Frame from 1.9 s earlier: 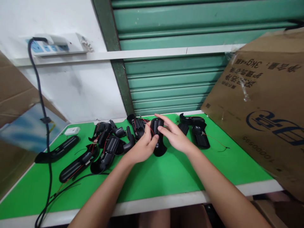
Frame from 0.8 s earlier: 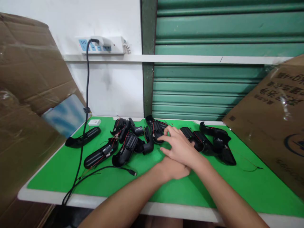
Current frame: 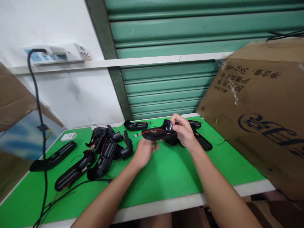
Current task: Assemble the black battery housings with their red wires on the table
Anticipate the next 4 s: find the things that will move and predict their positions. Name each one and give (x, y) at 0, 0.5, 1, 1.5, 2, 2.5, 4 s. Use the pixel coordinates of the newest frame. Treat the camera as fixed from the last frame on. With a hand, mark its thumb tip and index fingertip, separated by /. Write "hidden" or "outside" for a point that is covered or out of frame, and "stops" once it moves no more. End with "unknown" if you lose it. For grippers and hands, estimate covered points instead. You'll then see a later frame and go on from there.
black battery housing with red wires: (157, 132) (148, 130) (154, 141) (152, 141) (146, 132) (155, 137) (153, 137)
left hand: (156, 134)/(162, 140) (149, 126)/(146, 124) (155, 139)/(159, 134) (154, 137)/(157, 132) (149, 131)/(146, 129) (159, 139)/(155, 134) (153, 139)/(149, 123)
right hand: (171, 126)/(175, 126) (155, 138)/(152, 125) (161, 132)/(159, 126) (160, 128)/(159, 125) (156, 141)/(157, 141) (155, 128)/(160, 127) (156, 136)/(153, 133)

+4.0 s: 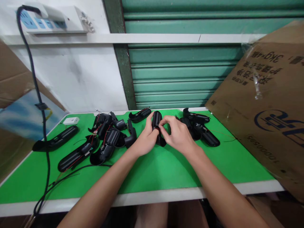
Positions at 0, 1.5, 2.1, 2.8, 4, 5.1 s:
black battery housing with red wires: (158, 127) (159, 126) (165, 129) (162, 129) (164, 140) (166, 136)
black battery housing with red wires: (140, 115) (140, 115) (140, 115) (140, 115) (136, 117) (153, 125)
left hand: (159, 129)/(155, 113) (158, 129)/(155, 112) (160, 126)/(159, 112) (159, 128)/(158, 112) (164, 129)/(167, 121) (149, 111)/(157, 117)
right hand: (162, 126)/(160, 123) (159, 127)/(161, 122) (162, 127)/(158, 108) (160, 129)/(158, 106) (140, 122)/(134, 119) (162, 117)/(164, 119)

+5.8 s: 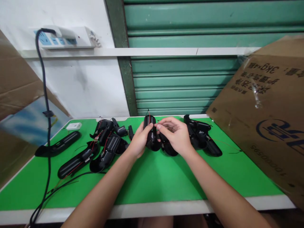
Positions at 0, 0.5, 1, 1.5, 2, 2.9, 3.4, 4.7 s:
black battery housing with red wires: (152, 132) (152, 135) (153, 137) (153, 138) (152, 137) (153, 135) (159, 133) (159, 133)
left hand: (155, 123)/(155, 122) (151, 124)/(153, 122) (154, 125)/(156, 123) (152, 125)/(155, 123) (150, 125)/(154, 124) (152, 130)/(155, 121) (158, 133)/(156, 116) (158, 132)/(153, 114)
right hand: (156, 126)/(158, 125) (157, 132)/(151, 124) (157, 133)/(155, 119) (157, 134)/(155, 125) (157, 134)/(155, 130) (157, 134)/(156, 130) (160, 133)/(157, 113) (163, 132)/(159, 111)

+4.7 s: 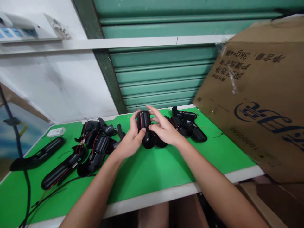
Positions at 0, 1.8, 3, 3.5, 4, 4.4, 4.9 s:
black battery housing with red wires: (145, 128) (141, 136) hidden (143, 140) stops
black battery housing with red wires: (121, 134) (127, 137) (132, 130) (130, 131) (131, 131) (131, 133) (131, 133)
left hand: (146, 127)/(140, 110) (155, 144)/(159, 133) (130, 121)/(133, 117) (129, 122)/(127, 117) (126, 125)/(128, 117) (125, 122)/(129, 114) (125, 122)/(132, 116)
right hand: (150, 126)/(145, 106) (131, 144)/(126, 147) (129, 120)/(134, 118) (129, 123)/(130, 118) (129, 123)/(133, 120) (130, 128)/(126, 130) (132, 131)/(125, 119)

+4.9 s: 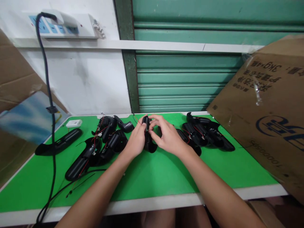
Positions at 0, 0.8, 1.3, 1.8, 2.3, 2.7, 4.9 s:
black battery housing with red wires: (148, 133) (148, 133) (148, 132) (153, 129) (155, 131) (155, 132) (158, 137)
black plastic housing shell: (124, 125) (124, 125) (124, 125) (124, 125) (124, 125) (124, 125) (138, 111)
left hand: (144, 121)/(149, 116) (145, 122)/(151, 120) (146, 124)/(148, 115) (149, 123)/(150, 112) (153, 129)/(149, 111) (153, 130)/(154, 115) unknown
right hand: (151, 131)/(147, 118) (151, 130)/(147, 124) (151, 132)/(144, 129) (158, 124)/(157, 108) (156, 130)/(154, 110) (154, 133)/(153, 113) (146, 119)/(139, 110)

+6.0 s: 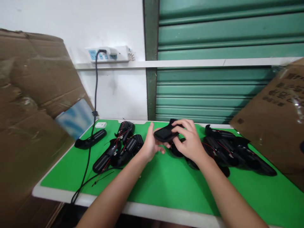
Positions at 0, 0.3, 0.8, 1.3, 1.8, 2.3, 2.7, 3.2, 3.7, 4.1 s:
black plastic housing shell: (167, 132) (159, 124) (98, 127) (104, 136) (101, 141) stops
black battery housing with red wires: (139, 142) (138, 143) (136, 146) (148, 141) (150, 140) (151, 139) (152, 138) (154, 137) stops
black battery housing with red wires: (128, 152) (128, 152) (128, 152) (128, 152) (131, 151) (131, 144) (179, 125) (173, 137) (175, 137) (171, 135)
left hand: (154, 124)/(168, 131) (152, 123)/(155, 121) (95, 131)/(93, 125) (102, 136)/(100, 131) (129, 159)/(129, 154) (133, 153)/(134, 150) (174, 123)/(166, 107) (171, 126)/(176, 123) (177, 130)/(178, 123) (170, 127)/(176, 125)
right hand: (176, 135)/(172, 134) (173, 131)/(169, 122) (137, 163)/(135, 155) (151, 153)/(150, 154) (151, 150)/(150, 147) (150, 147)/(149, 142) (185, 119)/(181, 118) (179, 126)/(176, 118) (178, 126)/(177, 124) (175, 131)/(170, 131)

